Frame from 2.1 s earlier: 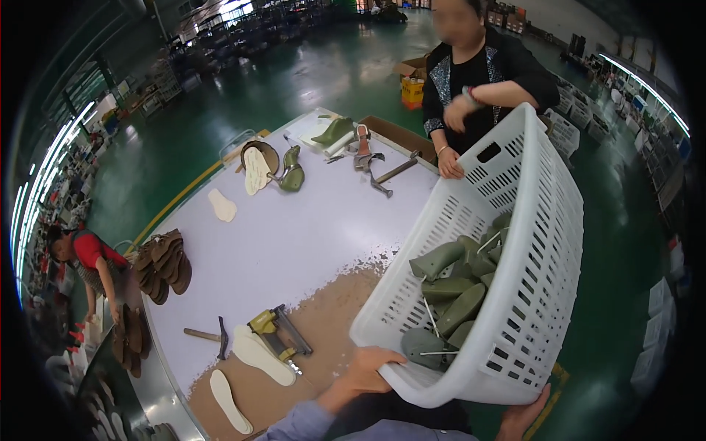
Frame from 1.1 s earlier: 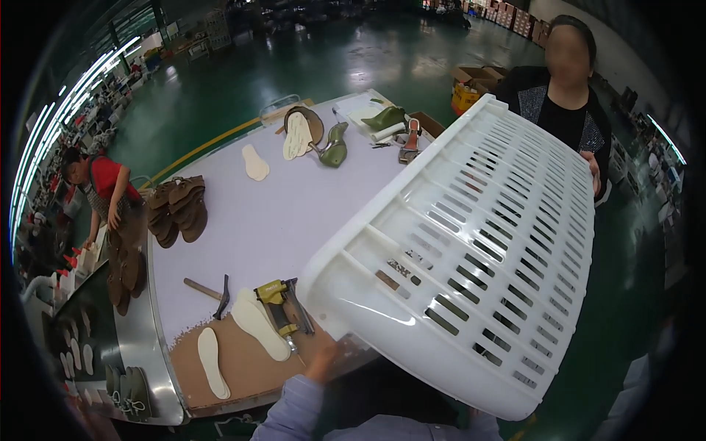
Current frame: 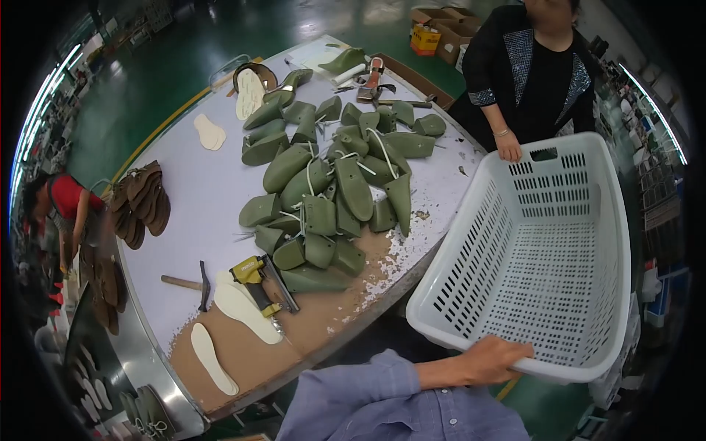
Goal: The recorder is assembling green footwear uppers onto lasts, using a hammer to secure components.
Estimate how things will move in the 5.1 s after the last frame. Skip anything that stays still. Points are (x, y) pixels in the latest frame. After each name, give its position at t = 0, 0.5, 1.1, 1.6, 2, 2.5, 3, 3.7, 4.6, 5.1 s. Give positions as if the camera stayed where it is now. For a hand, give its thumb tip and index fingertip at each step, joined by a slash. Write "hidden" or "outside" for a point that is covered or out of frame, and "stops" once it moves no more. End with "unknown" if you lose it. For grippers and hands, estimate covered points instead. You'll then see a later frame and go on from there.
white plastic basket: (535, 256) (480, 296) (493, 314) stops
single white insole: (212, 359) (212, 359) (212, 359) (212, 359) (212, 359) (204, 359) (169, 379) (160, 379) stops
stack of white insoles: (245, 309) (245, 309) (245, 309) (245, 309) (245, 309) (245, 309) (245, 309) (221, 326) (169, 368) (169, 368)
yellow pneumatic staple gun: (261, 284) (261, 284) (261, 284) (261, 284) (261, 284) (261, 277) (263, 271) (264, 305) (200, 352) (200, 352)
green shoe last with cord: hidden hidden hidden hidden hidden hidden hidden hidden (276, 318) (272, 353)
left hand: (519, 371)/(528, 354) (506, 376)/(517, 368) (517, 394)/(528, 383) (370, 294)/(354, 280) (364, 421)/(353, 423) (253, 355)/(225, 347) (198, 372)/(180, 368) (254, 349)/(236, 338) (275, 329)/(261, 311) (270, 333)/(254, 316)
right hand: (481, 335)/(479, 320) (479, 369)/(477, 361) (481, 372)/(469, 360) (476, 280)/(469, 284) (372, 255)/(366, 255) (287, 289)/(285, 269) (282, 294)/(283, 271) (289, 334)/(279, 304) (291, 334)/(288, 312) (261, 313)/(259, 289)

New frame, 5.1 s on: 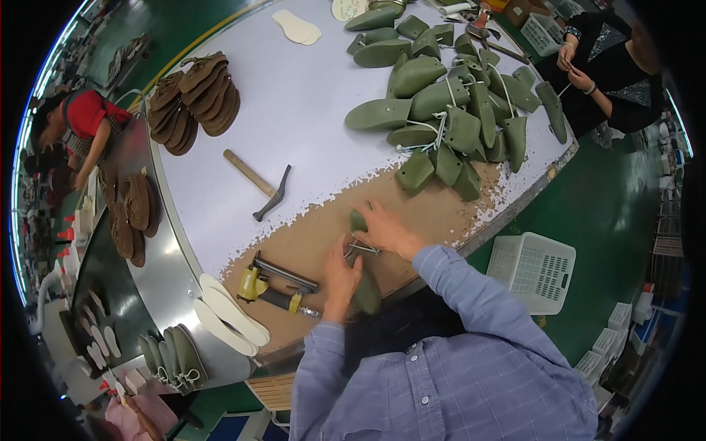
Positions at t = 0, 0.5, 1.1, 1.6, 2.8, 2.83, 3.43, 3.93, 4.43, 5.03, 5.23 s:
green shoe last with cord: (363, 281) (360, 280) (358, 255) (354, 256) (358, 250) stops
left hand: (360, 258)/(343, 236) (363, 270)/(333, 253) (367, 260)/(359, 245) (399, 246)/(395, 224) (394, 251)/(383, 230) (393, 251)/(382, 230) (387, 255)/(380, 235) stops
right hand: (357, 233)/(357, 204) (390, 240)/(392, 219) (406, 235)/(409, 234) (394, 253)/(393, 247) (404, 258)/(405, 252) (389, 280)/(390, 272) (400, 245)/(401, 240) (387, 253)/(387, 245) (432, 235)/(426, 224) (409, 246)/(402, 239) (410, 241)/(401, 232)

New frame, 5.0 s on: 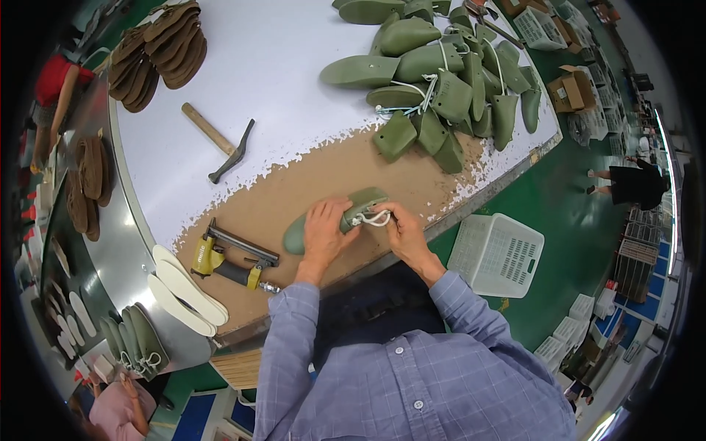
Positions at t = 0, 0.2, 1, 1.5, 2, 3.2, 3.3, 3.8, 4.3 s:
wooden-handled hammer: (219, 140) (219, 140) (218, 133) (428, 153) (425, 169) (434, 201) stops
green shoe last with cord: (333, 220) (329, 218) (330, 215) (332, 214) (331, 212) (171, 175) stops
green shoe last with cord: hidden hidden hidden hidden hidden (424, 65) (423, 65) (433, 62) (435, 170)
left hand: (355, 225)/(349, 204) (356, 225)/(348, 203) (370, 213)/(350, 193) (358, 214)/(340, 194) (350, 212)/(333, 193) (267, 260)/(252, 248) (277, 273)/(263, 263) (294, 272)/(274, 264) (347, 235)/(311, 201)
right hand: (382, 216)/(375, 208) (384, 211)/(373, 201) (234, 133)/(219, 138) (428, 183)/(426, 152) (410, 199)/(407, 174) (404, 98)/(431, 83) (406, 100)/(428, 80) (452, 78)/(445, 65) (349, 244)/(295, 183)

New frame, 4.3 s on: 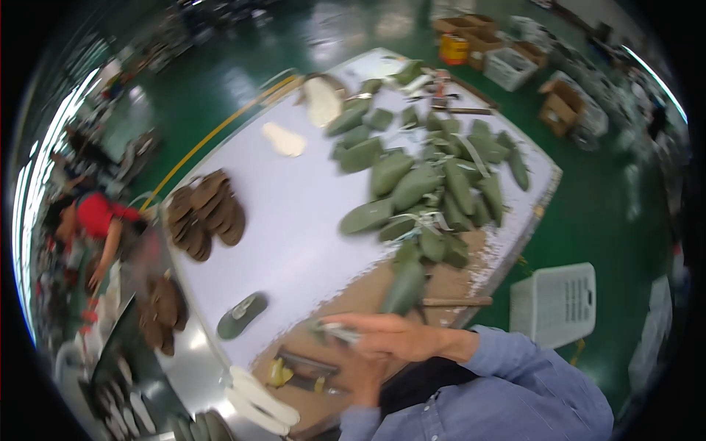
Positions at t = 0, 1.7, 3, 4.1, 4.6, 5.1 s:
green shoe last with cord: (399, 295) (368, 330) (365, 326) (377, 320) (375, 322) (374, 331)
left hand: (388, 342)/(355, 323) (392, 325)/(379, 314) (391, 322)/(378, 310) (386, 324)/(372, 314) (387, 324)/(373, 314) (390, 329)/(376, 317)
right hand: (362, 345)/(329, 317) (406, 297)/(395, 307) (399, 308)/(399, 302) (388, 322)/(388, 317) (388, 328)/(386, 321) (395, 332)/(398, 323)

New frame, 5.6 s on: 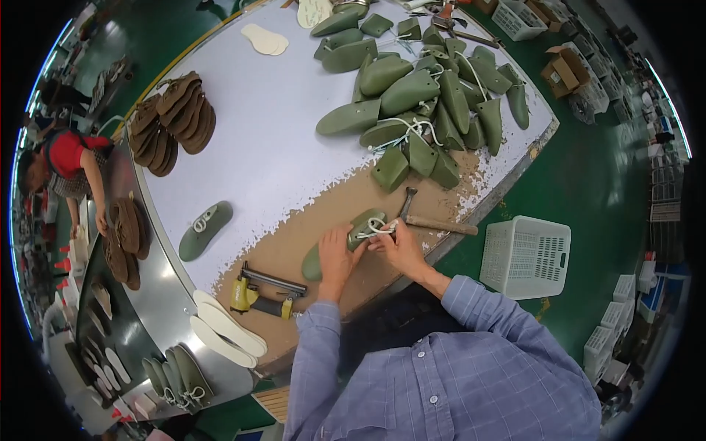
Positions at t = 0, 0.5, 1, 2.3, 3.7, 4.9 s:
green shoe last with cord: (343, 244) (346, 249) (343, 249) (248, 235) (214, 248) (214, 248)
green shoe last with cord: hidden hidden hidden hidden (346, 286) (341, 260)
left hand: (364, 244)/(350, 228) (366, 246)/(353, 231) (365, 245)/(350, 232) (253, 241)/(241, 226) (299, 287)/(299, 274) (390, 251)/(379, 237)
right hand: (381, 233)/(380, 232) (363, 236)/(371, 232) (435, 244)/(425, 221) (424, 219)/(421, 207) (343, 219)/(341, 196) (359, 267)/(357, 256)

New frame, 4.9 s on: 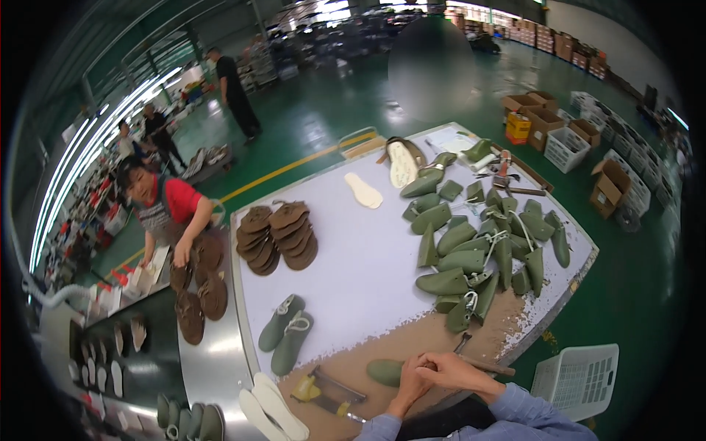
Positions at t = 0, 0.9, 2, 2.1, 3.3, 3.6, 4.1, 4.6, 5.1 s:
wooden-handled hammer: (477, 359) (477, 359) (477, 359) (477, 359) (471, 360) (468, 358) (492, 355) (474, 377) (461, 396)
green shoe last with cord: (402, 373) (409, 371) (403, 368) (404, 368) (406, 370) (406, 369) (450, 419) (440, 421) (437, 424)
left hand: (442, 372)/(435, 362) (429, 370)/(419, 358) (424, 372)/(416, 358) (424, 372)/(416, 358) (414, 400)/(422, 396) (432, 414)/(433, 407) outside (448, 412)/(451, 411) (447, 406)/(455, 407)
right hand: (418, 373)/(417, 368) (486, 379)/(480, 380) (439, 357)/(436, 353) (438, 356)/(435, 353) (481, 372)/(486, 359) (488, 370)/(481, 357) (509, 364)/(500, 353) (499, 380)/(483, 374) (481, 392)/(465, 392)

